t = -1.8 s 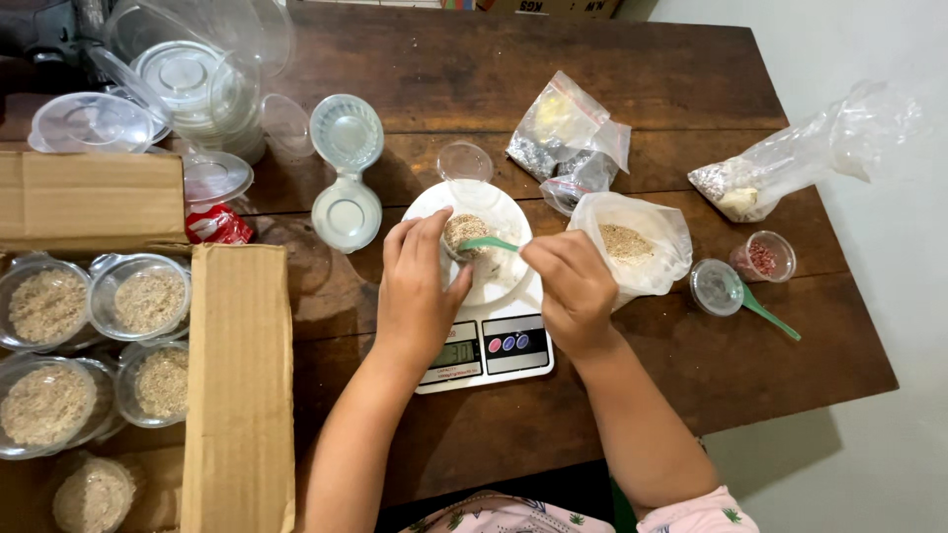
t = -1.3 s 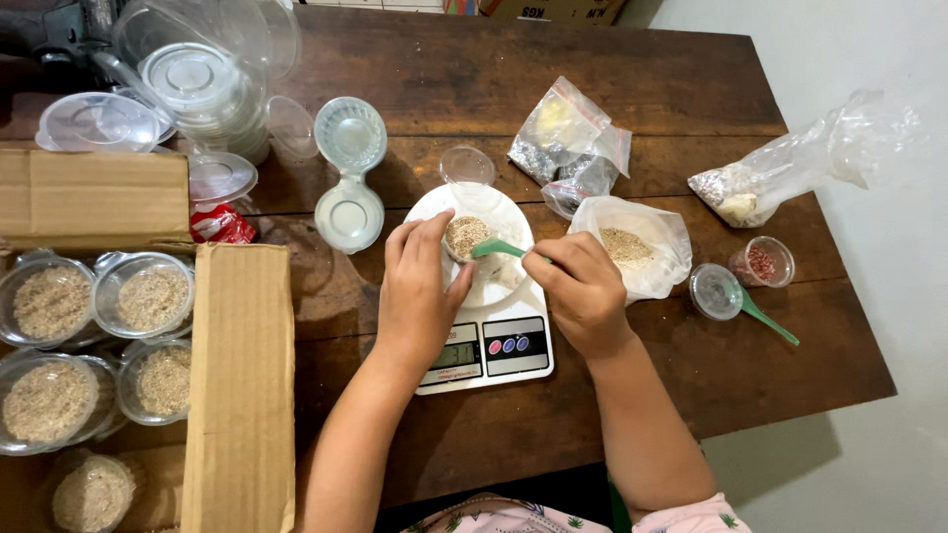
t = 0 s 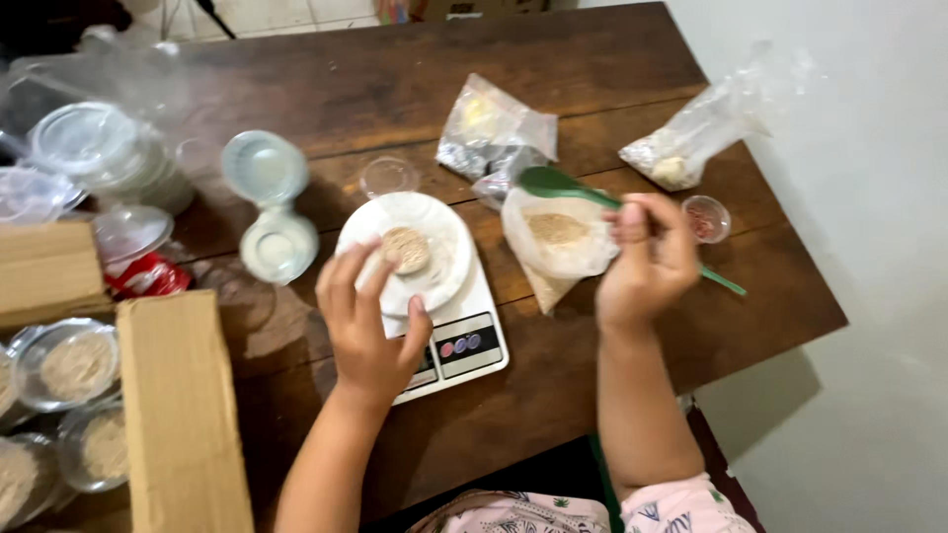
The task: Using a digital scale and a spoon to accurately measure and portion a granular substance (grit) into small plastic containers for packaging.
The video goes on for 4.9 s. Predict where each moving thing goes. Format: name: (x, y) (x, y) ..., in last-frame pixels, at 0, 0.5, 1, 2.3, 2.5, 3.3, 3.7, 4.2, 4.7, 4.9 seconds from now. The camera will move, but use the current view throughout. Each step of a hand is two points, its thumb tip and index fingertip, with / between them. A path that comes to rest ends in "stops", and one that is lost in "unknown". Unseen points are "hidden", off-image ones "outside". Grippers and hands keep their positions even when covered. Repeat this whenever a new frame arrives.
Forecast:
green plastic spoon: (582, 191) (598, 244) (600, 220) (583, 242) (583, 239) (594, 237) (603, 240) (551, 217) (451, 235) (444, 240)
left hand: (414, 292)/(396, 254) (550, 318)/(549, 287) (547, 321)/(549, 276) (552, 306)/(565, 264) (553, 307)/(565, 265) (553, 309)/(566, 269) (555, 304)/(569, 273) (373, 280)/(366, 237) (366, 282)/(359, 232) (367, 284)/(363, 233)
right hand: (634, 205)/(632, 201) (622, 239)/(617, 242) (628, 233)/(607, 235) (602, 239)/(599, 235) (610, 239)/(606, 234) (629, 237)/(626, 231) (640, 240)/(637, 235) (596, 213)/(593, 206) (485, 230)/(480, 226) (476, 237)/(472, 235)

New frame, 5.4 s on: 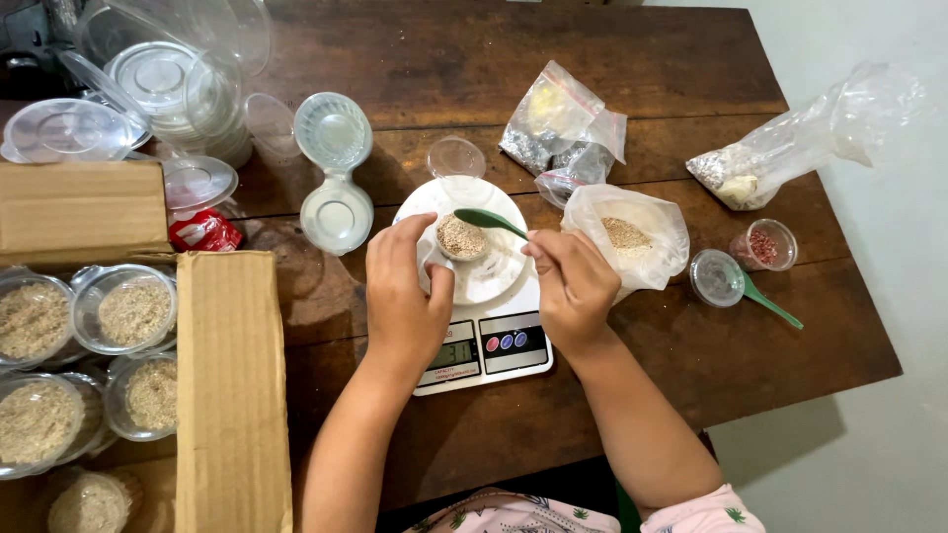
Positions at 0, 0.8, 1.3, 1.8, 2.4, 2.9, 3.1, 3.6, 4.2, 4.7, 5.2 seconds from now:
green plastic spoon: (505, 224) (498, 221) (491, 234) (497, 230) (495, 246) (508, 240) (501, 245) (685, 206) (669, 232) (656, 235) (645, 251)
left hand: (426, 267)/(433, 216) (428, 268)/(433, 216) (428, 268)/(435, 217) (429, 268)/(436, 218) (431, 267)/(437, 219) (430, 266)/(436, 219) (432, 267)/(436, 220) (449, 279)/(469, 245) (605, 324)/(606, 287) stops
right hand: (533, 238)/(522, 238) (534, 241)/(517, 244) (541, 250)/(509, 257) (537, 254)/(518, 256) (533, 259)/(508, 267) (544, 254)/(518, 255) (537, 254)/(512, 260) (741, 230)/(739, 222) (680, 248)/(675, 246) (678, 253)/(663, 255) (661, 256)/(662, 256)

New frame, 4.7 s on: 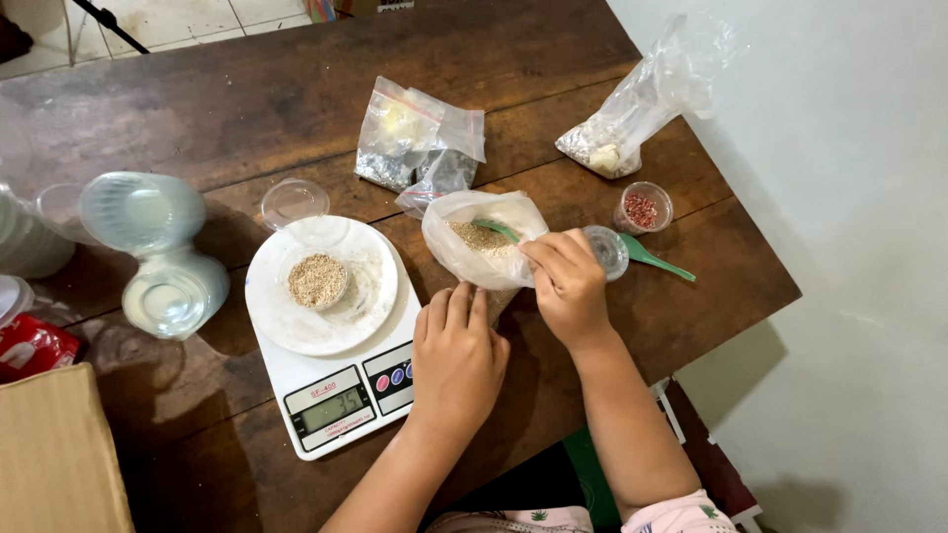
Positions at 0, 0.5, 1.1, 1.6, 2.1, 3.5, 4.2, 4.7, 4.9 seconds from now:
green plastic spoon: (510, 232) (507, 249) (502, 249) (519, 239) (539, 240) (485, 246) (344, 271) (336, 269) (322, 265)
left hand: (486, 331)/(480, 294) (487, 334)/(479, 295) (487, 335)/(480, 294) (487, 334)/(480, 292) (488, 335)/(481, 293) (274, 334)/(257, 288) (268, 326)/(251, 275) stops
right hand: (536, 245)/(520, 252) (525, 250)/(523, 251) (524, 248)/(521, 240) (547, 241)/(546, 233) (567, 240)/(565, 232) (523, 239)/(522, 231) (371, 268)/(370, 262) (365, 268)/(362, 268) (355, 279)/(344, 285)

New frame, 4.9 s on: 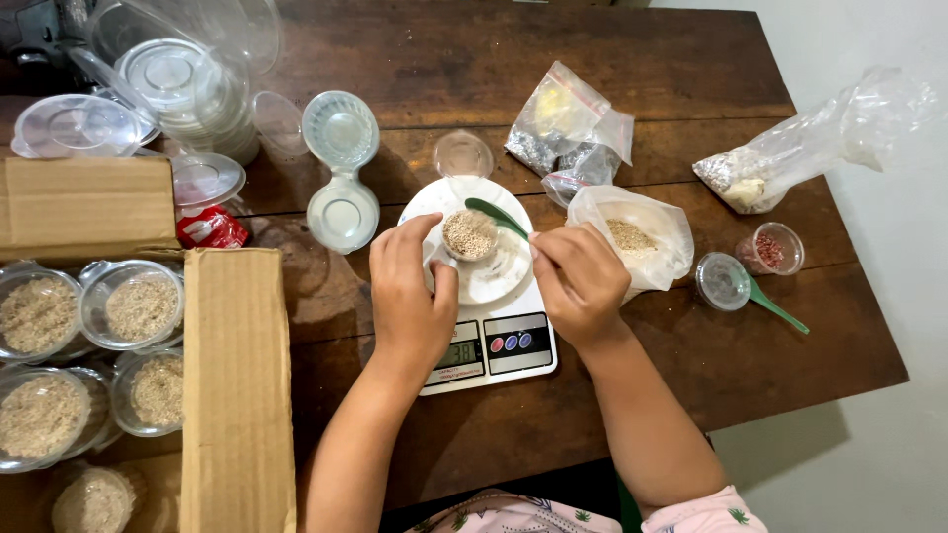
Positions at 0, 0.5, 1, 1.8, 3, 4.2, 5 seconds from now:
green plastic spoon: (508, 221) (500, 227) (506, 222) (509, 236) (505, 232) (678, 249) (650, 261)
left hand: (429, 264)/(439, 214) (431, 265)/(440, 216) (431, 265)/(440, 218) (432, 265)/(442, 219) (434, 266)/(446, 223) (628, 317)/(583, 249) (628, 323)/(596, 245)
right hand: (532, 240)/(524, 243) (531, 245)/(519, 250) (544, 245)/(526, 249) (557, 244)/(537, 253) (545, 242)/(525, 251) (695, 266)/(692, 265) (657, 273)/(659, 271)

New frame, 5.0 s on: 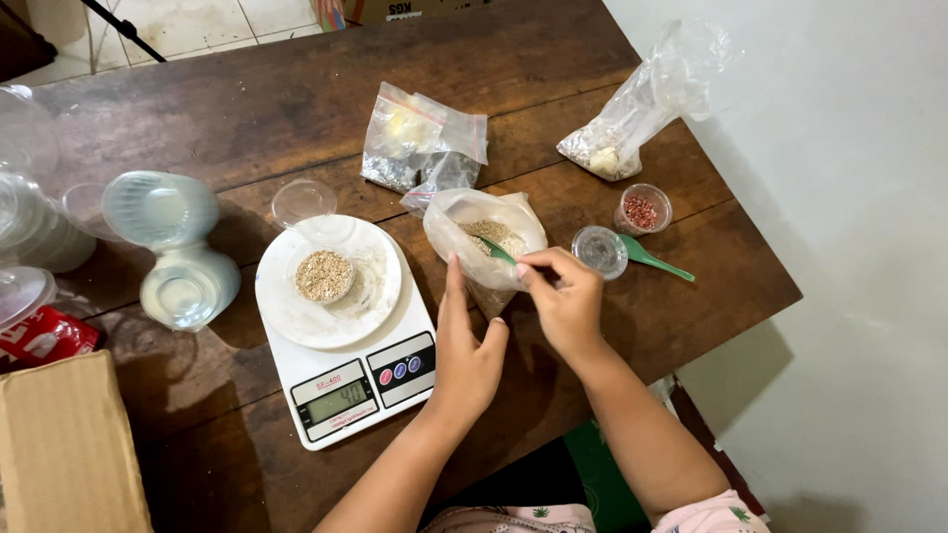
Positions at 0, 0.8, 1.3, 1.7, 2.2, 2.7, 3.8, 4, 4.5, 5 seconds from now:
green plastic spoon: (507, 256) (525, 243) (529, 245) (544, 235) (389, 241) (358, 265) (332, 253) (328, 269) (324, 260) (336, 278)
left hand: (495, 323)/(450, 254) (491, 323)/(454, 252) (491, 323)/(455, 257) (347, 346)/(304, 297) (278, 320)/(233, 269) (289, 323)/(253, 270) stops
right hand: (517, 265)/(516, 264) (552, 245)/(552, 239) (561, 245)/(558, 240) (581, 239)/(581, 236) (426, 232)/(426, 225) (386, 262)/(386, 255) (379, 276)/(361, 279) (366, 276)/(351, 281) (368, 274)/(350, 284) (388, 271)/(361, 288)

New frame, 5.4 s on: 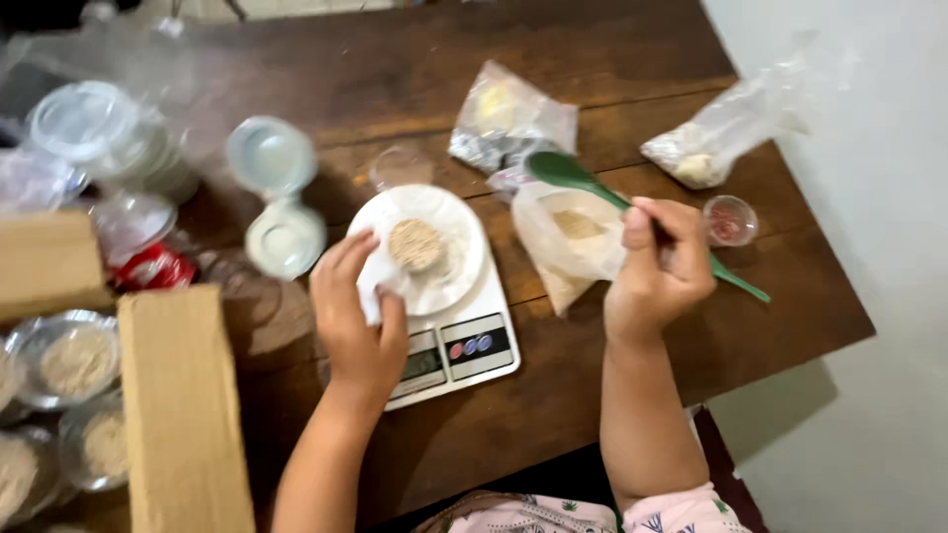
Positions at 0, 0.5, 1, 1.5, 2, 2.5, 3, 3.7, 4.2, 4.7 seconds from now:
green plastic spoon: (592, 184) (624, 240) (610, 229) (603, 244) (600, 245) (610, 239) (623, 242) (470, 227) (449, 246) (448, 235)
left hand: (379, 287)/(377, 238) (581, 323)/(595, 306) (577, 336)/(590, 311) (575, 337)/(589, 311) (577, 336)/(589, 314) (577, 336)/(589, 314) (525, 331)/(551, 313) (366, 275)/(364, 231) (375, 276)/(374, 232) (374, 276)/(372, 232)
right hand: (638, 203)/(639, 206) (642, 255)/(639, 257) (624, 251)/(620, 251) (618, 256)/(618, 254) (624, 251)/(624, 250) (640, 246)/(640, 244) (656, 249)/(657, 246) (503, 224)/(503, 219) (481, 247)/(482, 240) (479, 245)/(477, 241)

